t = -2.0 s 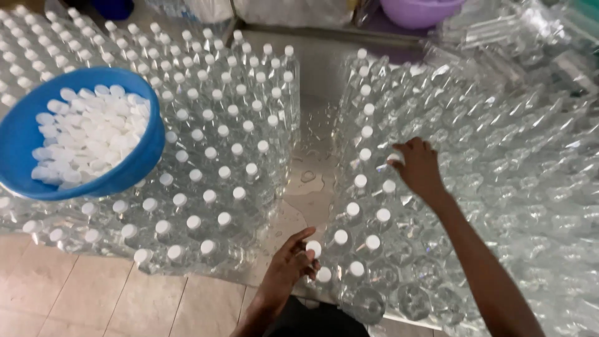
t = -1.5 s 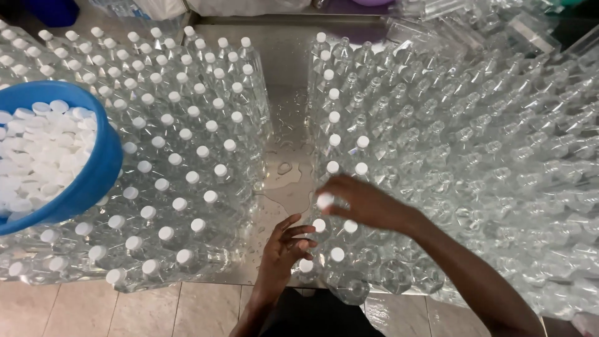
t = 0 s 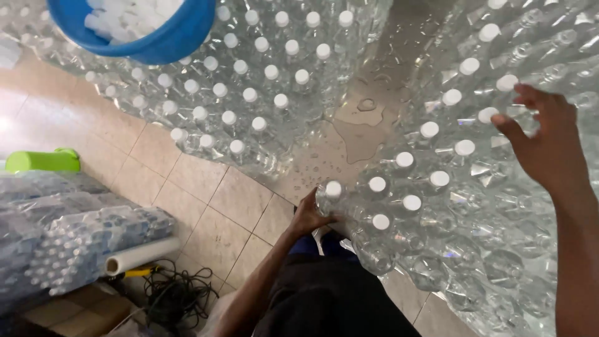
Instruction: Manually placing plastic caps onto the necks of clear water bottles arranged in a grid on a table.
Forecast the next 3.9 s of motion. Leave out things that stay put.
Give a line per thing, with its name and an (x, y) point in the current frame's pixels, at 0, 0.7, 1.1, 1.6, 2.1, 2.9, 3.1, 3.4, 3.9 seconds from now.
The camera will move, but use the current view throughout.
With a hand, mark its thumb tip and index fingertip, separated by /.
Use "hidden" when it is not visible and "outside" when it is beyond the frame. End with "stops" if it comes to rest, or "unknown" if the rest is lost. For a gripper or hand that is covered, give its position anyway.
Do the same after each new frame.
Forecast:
clear bottle with white cap: (329, 201) (307, 179) (306, 181) (318, 199) (355, 219) (343, 247) (345, 271) (374, 220) (334, 189)
left hand: (342, 219)/(330, 184) (308, 185)/(322, 188) (307, 196)/(313, 177) (299, 231)/(307, 189) (305, 244)/(325, 197) (273, 262)/(315, 229) (255, 280)/(324, 258) (300, 254)/(338, 192) (324, 214)/(310, 171)
right hand: (496, 119)/(516, 88) (415, 244)/(417, 220) (339, 228)/(341, 203) (345, 198)/(349, 180) (391, 243)/(396, 209) (374, 295)/(374, 274) (415, 303)/(442, 327) (443, 198)/(445, 203) (335, 185)/(347, 183)

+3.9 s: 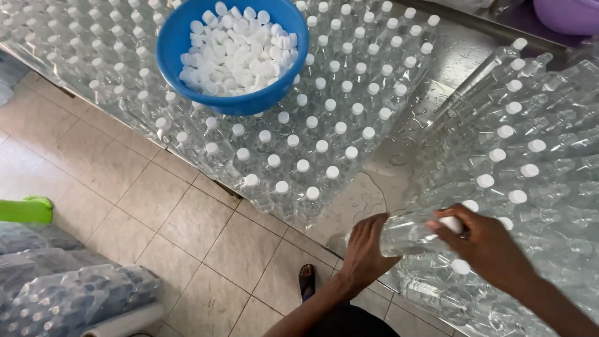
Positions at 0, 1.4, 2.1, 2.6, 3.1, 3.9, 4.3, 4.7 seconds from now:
clear bottle with white cap: (404, 234) (339, 215) (335, 213) stops
clear bottle with white cap: (432, 235) (432, 235) (432, 235) (432, 235) (410, 233) (414, 205) (433, 202) (443, 202)
left hand: (405, 258)/(389, 215) (316, 235)/(318, 228) (325, 241)/(325, 232) (339, 243)/(341, 235) (399, 253)/(394, 207) (421, 201)/(411, 203) (443, 202)/(421, 200) (443, 211)/(420, 193)
right hand: (433, 226)/(435, 225) (429, 254)/(434, 236) (331, 222)/(345, 191) (429, 224)/(441, 211) (408, 226)/(416, 220) (507, 187)/(498, 175) (475, 176)/(466, 171) (461, 157)/(448, 138)

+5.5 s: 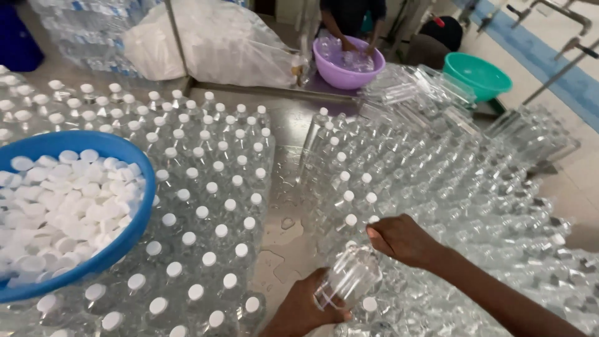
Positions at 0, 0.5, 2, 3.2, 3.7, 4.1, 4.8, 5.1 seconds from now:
clear bottle with white cap: (346, 281) (349, 275) (258, 287) stops
clear bottle with white cap: (344, 260) (344, 260) (344, 260) (328, 270) (300, 271) (309, 256) (343, 306) (345, 295)
left hand: (354, 316)/(343, 279) (346, 296)/(343, 253) (298, 291)/(274, 280) (333, 303)/(316, 250) (309, 262)/(305, 270) (322, 270)/(310, 264) (329, 334)/(344, 314) (336, 319)/(335, 307)
right hand: (369, 231)/(385, 245) (392, 235)/(397, 255) (258, 281)/(251, 271) (342, 266)/(336, 251) (322, 226)/(318, 220) (318, 221)/(307, 217) (383, 289)/(380, 262) (383, 246)/(394, 263)

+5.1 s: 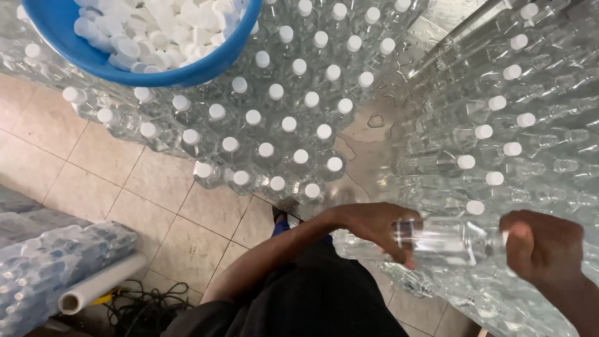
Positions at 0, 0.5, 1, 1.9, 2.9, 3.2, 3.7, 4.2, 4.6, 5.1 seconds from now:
clear bottle with white cap: (426, 241) (429, 191) (350, 156) (349, 152) stops
clear bottle with white cap: (440, 168) (440, 168) (440, 168) (440, 168) (442, 185) (421, 176) (396, 183) (416, 190) (423, 216) (422, 256)
left hand: (409, 262)/(407, 244) (427, 214)/(415, 167) (367, 225)/(355, 195) (372, 178)/(356, 154) (423, 225)/(423, 156) (421, 195)/(416, 171) (406, 181)/(398, 180) (415, 212)/(408, 186) (409, 240)/(422, 208) (394, 260)/(424, 255)
right hand: (520, 226)/(510, 245) (474, 181)/(473, 177) (349, 136)/(356, 135) (354, 146)/(354, 131) (462, 185)/(468, 169) (461, 138)/(461, 123) (457, 145)/(452, 131) (459, 155)/(452, 144) (482, 193)/(494, 188) (532, 263)/(521, 268)

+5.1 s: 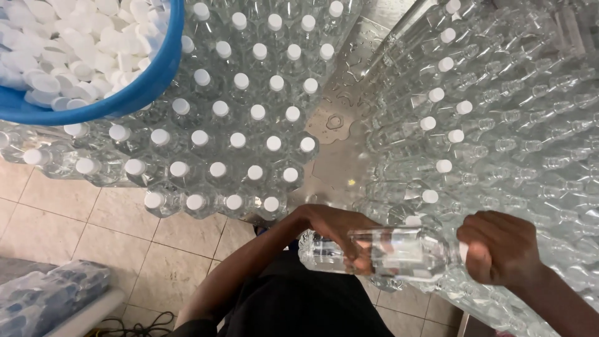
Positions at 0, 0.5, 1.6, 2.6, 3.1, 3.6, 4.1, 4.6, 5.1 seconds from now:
clear bottle with white cap: (384, 252) (396, 210) (321, 131) stops
clear bottle with white cap: (404, 137) (404, 137) (404, 137) (402, 138) (410, 174) (376, 188) (362, 182) (368, 184) (388, 190)
left hand: (358, 260)/(388, 250) (383, 206)/(398, 186) (345, 217)/(342, 191) (357, 216)/(355, 195) (391, 215)/(382, 141) (353, 178)/(379, 195) (356, 177)/(368, 182) (372, 184)/(370, 185) (384, 217)/(373, 181)
right hand: (477, 245)/(471, 249) (460, 191)/(460, 223) (315, 111)/(326, 111) (408, 125)/(423, 119) (428, 174)/(432, 157) (403, 135)/(399, 139) (415, 118)/(406, 112) (411, 133)/(405, 123) (418, 152)/(437, 172)

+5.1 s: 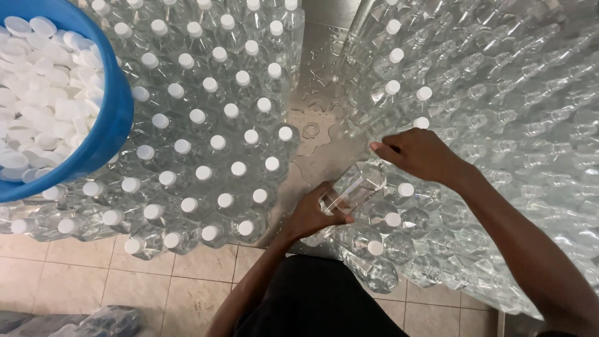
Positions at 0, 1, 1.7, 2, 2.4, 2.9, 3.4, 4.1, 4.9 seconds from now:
clear bottle with white cap: (352, 192) (352, 208) (331, 158) (307, 129) (282, 116) stops
clear bottle with white cap: (376, 108) (376, 108) (376, 108) (376, 108) (376, 108) (376, 108) (344, 140) (351, 187) (356, 210)
left hand: (352, 220)/(341, 184) (363, 230)/(340, 183) (344, 186)/(313, 146) (337, 218)/(321, 181) (328, 218)/(320, 187) (336, 225)/(330, 194) (328, 194)/(322, 172) (348, 228)/(358, 175) (348, 244)/(347, 194)
right hand: (373, 148)/(400, 164) (396, 169)/(420, 187) (344, 126)/(349, 121) (307, 104)/(316, 102) (277, 97)/(287, 100) (322, 86)/(323, 69) (356, 113)/(366, 106) (368, 166)/(365, 161) (393, 184)/(425, 196)

